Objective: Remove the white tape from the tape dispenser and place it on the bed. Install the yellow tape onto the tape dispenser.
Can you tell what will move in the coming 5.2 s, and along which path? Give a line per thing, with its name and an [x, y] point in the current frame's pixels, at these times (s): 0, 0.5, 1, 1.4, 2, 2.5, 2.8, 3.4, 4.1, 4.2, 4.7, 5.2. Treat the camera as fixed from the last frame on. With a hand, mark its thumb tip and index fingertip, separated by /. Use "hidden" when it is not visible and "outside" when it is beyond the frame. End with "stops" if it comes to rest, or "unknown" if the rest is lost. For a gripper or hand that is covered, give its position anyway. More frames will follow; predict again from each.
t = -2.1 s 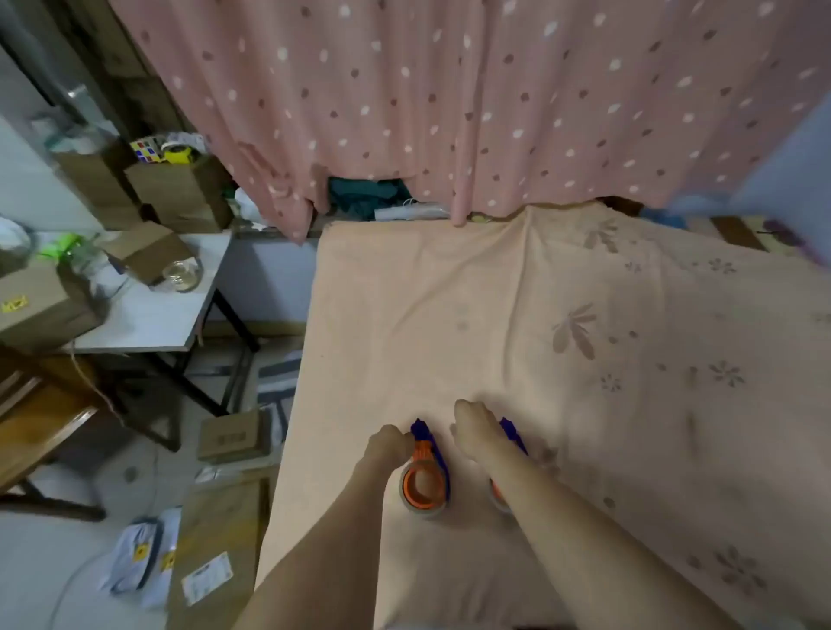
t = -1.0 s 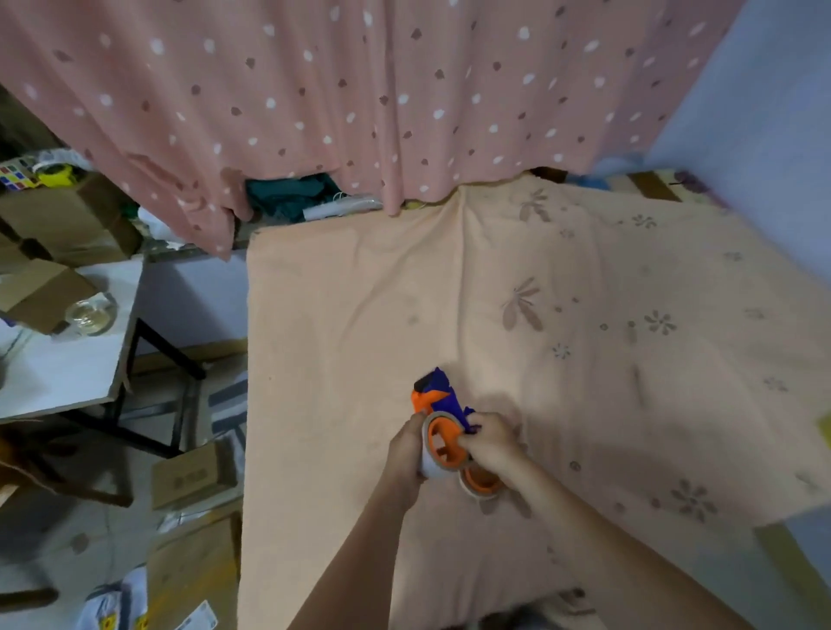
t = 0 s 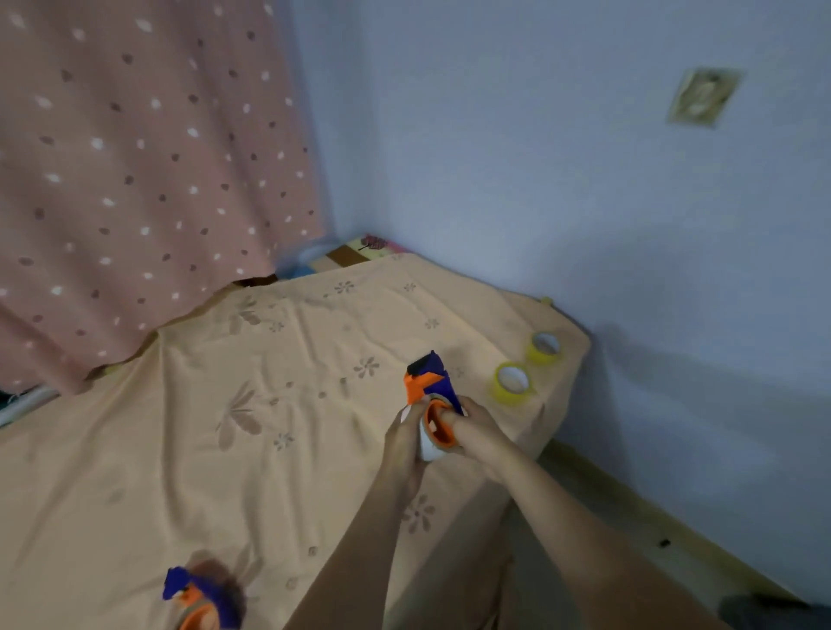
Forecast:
blue and orange tape dispenser: [434, 396] [503, 334] [491, 294] [466, 291] [457, 295] [442, 295] [433, 304] [425, 345] [437, 346] [441, 343] [442, 347] [438, 329]
white tape roll with green core: [432, 427] [500, 361] [494, 314] [474, 309] [463, 312] [456, 314] [455, 307] [462, 344] [466, 353] stops
yellow tape roll: [512, 382] [512, 382] [512, 382] [512, 382] [512, 382] [512, 382] [512, 382] [512, 382] [512, 382] [512, 382] [510, 387] [497, 359]
left hand: [428, 403]/[440, 404] [499, 341]/[502, 344] [492, 304]/[490, 307] [467, 304]/[467, 306] [456, 300]/[454, 305] [441, 308]/[446, 311] [430, 317]/[436, 320] [416, 356]/[421, 354] [427, 354]/[430, 356] [430, 351]/[436, 351] [431, 351]/[434, 357] [428, 333]/[435, 337]
right hand: [438, 409]/[434, 405] [509, 341]/[508, 341] [501, 302]/[496, 295] [482, 287]/[473, 291] [465, 280]/[461, 286] [467, 318]/[439, 294] [464, 315]/[436, 292] [469, 355]/[454, 329] [473, 363]/[475, 338] [483, 374]/[489, 349] [506, 385]/[499, 361] [487, 353]/[481, 337]

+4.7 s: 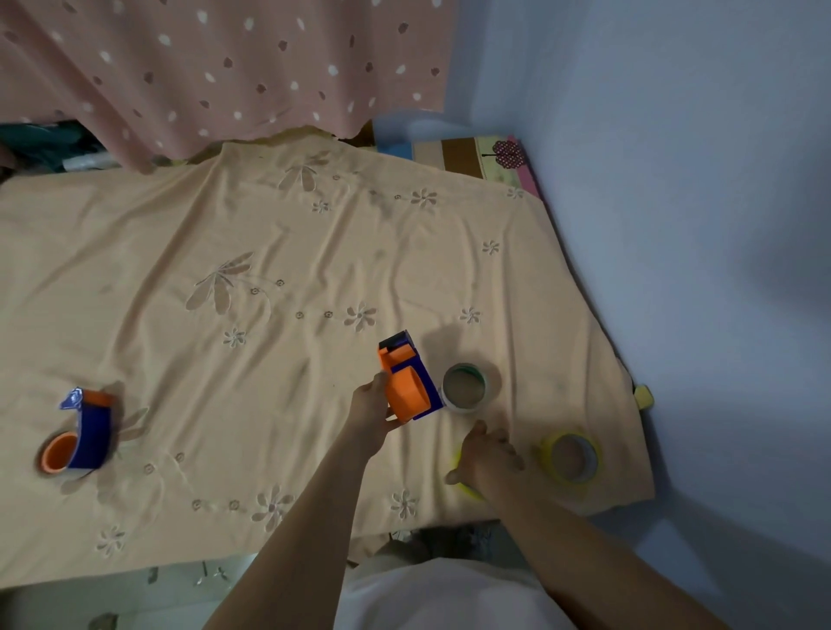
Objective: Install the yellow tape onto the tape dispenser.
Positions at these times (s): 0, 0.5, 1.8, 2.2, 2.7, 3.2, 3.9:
blue and orange tape dispenser: [408, 378] [413, 357] [444, 269] [427, 276] [383, 309] [274, 358] [113, 387]
yellow tape roll: [473, 473] [481, 433] [435, 312] [415, 316] [380, 350] [279, 402] [99, 430]
left hand: [391, 374]/[397, 380] [396, 353]/[410, 360] [462, 335]/[446, 292] [429, 334]/[419, 300] [391, 363]/[380, 332] [264, 410]/[273, 402] [39, 440]/[72, 443]
right hand: [454, 478]/[484, 435] [455, 428]/[487, 391] [435, 315]/[445, 274] [457, 283]/[474, 260] [401, 349]/[384, 334] [292, 397]/[284, 393] [105, 427]/[106, 415]

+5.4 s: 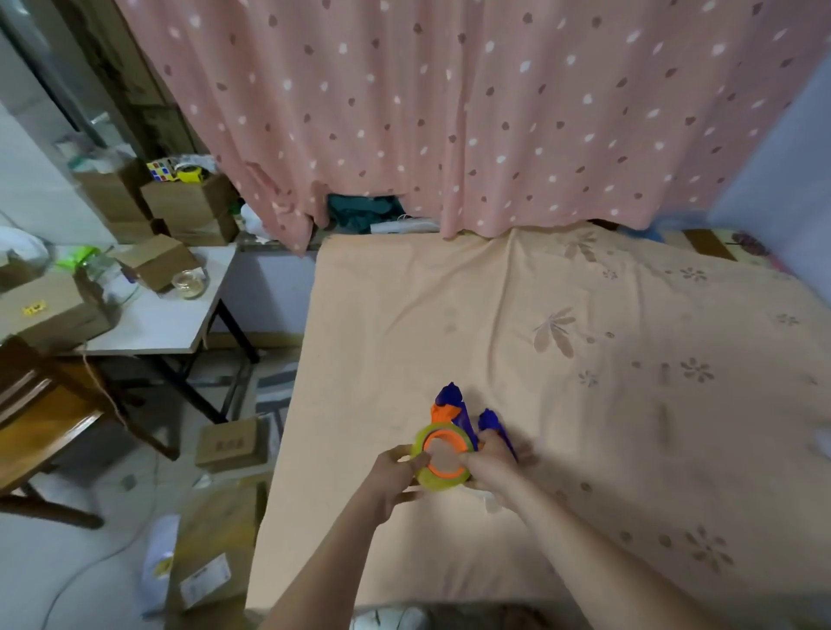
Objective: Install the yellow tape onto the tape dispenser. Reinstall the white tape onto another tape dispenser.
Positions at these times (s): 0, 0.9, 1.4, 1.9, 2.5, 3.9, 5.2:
blue and orange tape dispenser: [449, 426] [406, 447] [395, 439] [403, 443] [403, 443] hidden hidden
blue and orange tape dispenser: [495, 435] [495, 435] [489, 446] [495, 454] [698, 452] outside outside
white tape roll: [491, 494] [491, 494] [487, 472] [493, 477] [683, 475] outside outside
yellow tape roll: [443, 456] [399, 466] [385, 460] [401, 455] [401, 455] hidden hidden
left hand: [432, 450]/[429, 452] [391, 467]/[377, 472] [410, 440]/[418, 433] [481, 467]/[483, 464] [710, 448]/[713, 444] outside outside
right hand: [458, 460]/[461, 447] [414, 464]/[418, 456] [492, 436]/[507, 428] [512, 460]/[519, 459] [706, 477]/[705, 477] outside outside

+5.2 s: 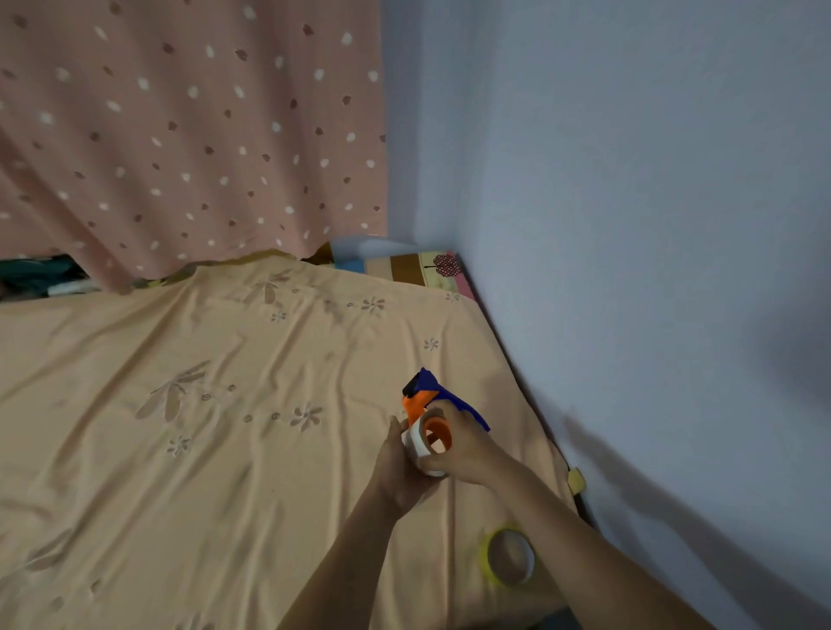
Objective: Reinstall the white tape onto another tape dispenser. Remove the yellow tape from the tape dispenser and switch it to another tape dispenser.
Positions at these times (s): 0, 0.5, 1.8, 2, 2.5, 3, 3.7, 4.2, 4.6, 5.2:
blue and orange tape dispenser: [432, 408] [401, 412] [414, 431] [422, 440] [407, 439] [421, 387] [425, 373] [385, 374] [338, 405] [247, 498]
white tape roll: [430, 442] [435, 416] [478, 472] stops
yellow tape roll: [508, 556] [508, 556] [508, 556] [500, 549] [498, 510] [451, 410] [417, 408] [373, 406] [328, 437] [244, 540]
left hand: [401, 418]/[439, 422] [393, 418]/[395, 418] [408, 437]/[400, 432] [415, 445]/[406, 440] [403, 444]/[394, 435] [406, 398]/[406, 380] [415, 403]/[412, 383] [384, 408]/[372, 383] [320, 432]/[326, 424] [234, 534]/[241, 521]
right hand: [415, 461]/[426, 406] [422, 425]/[436, 385] [458, 524]/[517, 481] [468, 560]/[524, 512] [477, 523]/[515, 493] [447, 426]/[462, 385] [408, 415]/[424, 384] [359, 433]/[374, 387] [355, 406]/[377, 376] [261, 530]/[248, 526]

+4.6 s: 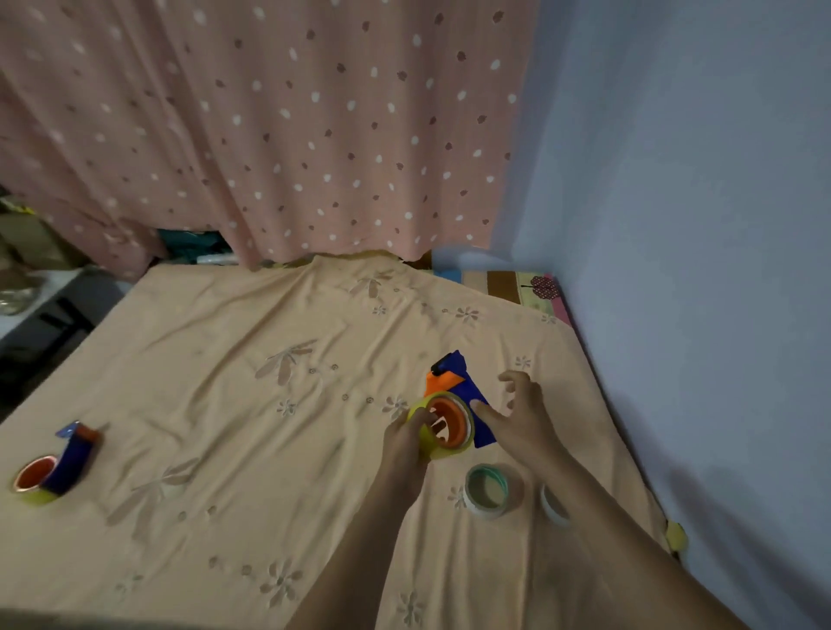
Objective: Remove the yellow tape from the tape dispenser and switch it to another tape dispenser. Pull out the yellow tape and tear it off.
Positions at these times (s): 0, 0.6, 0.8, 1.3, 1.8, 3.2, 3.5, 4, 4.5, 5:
blue and orange tape dispenser: [454, 396] [370, 461] [326, 471] [175, 452] [138, 450] [46, 393] [18, 376] [29, 376] [32, 373] [44, 364]
yellow tape roll: [441, 423] [363, 500] [318, 514] [152, 489] [107, 488] [12, 420] outside outside outside [10, 394]
left hand: [437, 417]/[440, 412] [361, 488]/[362, 480] [313, 502]/[317, 493] [150, 478]/[168, 471] [105, 474]/[128, 468] [14, 410]/[55, 410] outside/[41, 384] [3, 411]/[49, 387] [12, 389]/[60, 381] [20, 385]/[66, 367]
right hand: [473, 400]/[494, 377] [376, 493]/[365, 487] [334, 506]/[324, 498] [184, 486]/[168, 477] [142, 482]/[138, 475] [18, 428]/[34, 426] [52, 375]/[50, 371] outside/[7, 389] [7, 388]/outside [22, 354]/[20, 350]

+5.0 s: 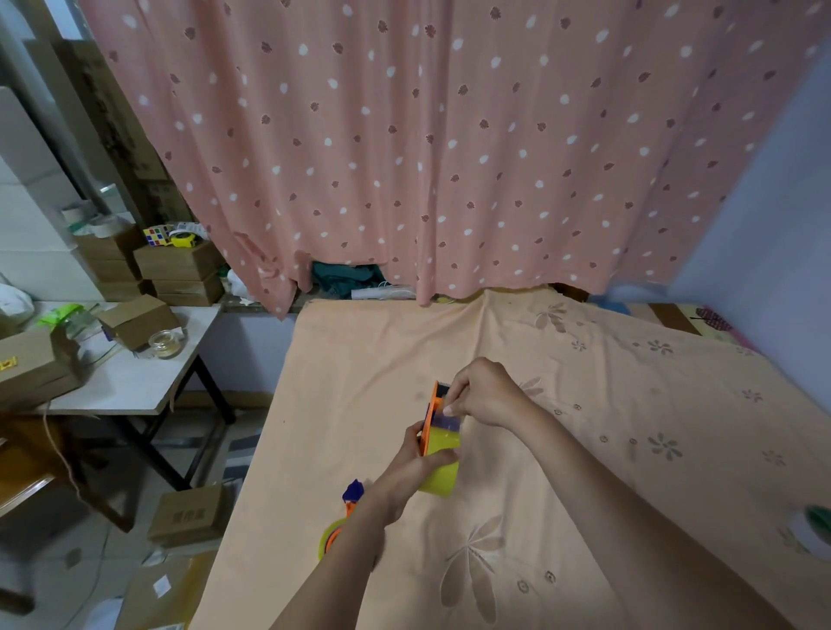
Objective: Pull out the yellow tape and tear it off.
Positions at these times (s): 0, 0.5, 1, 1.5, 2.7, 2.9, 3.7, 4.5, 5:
blue and orange tape dispenser: [441, 423] [448, 418] [456, 408] [455, 413] [452, 412] [452, 413] [444, 417] [435, 422] [413, 416]
yellow tape roll: [440, 461] [440, 459] [449, 448] [451, 453] [438, 451] [434, 450] [421, 451] [411, 452] [388, 438]
left hand: [462, 451]/[436, 425] [460, 466]/[440, 421] [465, 421]/[457, 413] [465, 446]/[448, 412] [459, 435]/[455, 418] [456, 437]/[454, 418] [432, 452]/[442, 431] [421, 457]/[434, 441] [380, 425]/[413, 430]
right hand: [449, 415]/[447, 410] [454, 394]/[458, 390] [458, 378]/[461, 377] [480, 352]/[481, 355] [459, 349]/[466, 351] [470, 353]/[476, 356] [483, 349]/[488, 351] [481, 347]/[484, 352] [478, 348]/[472, 343]

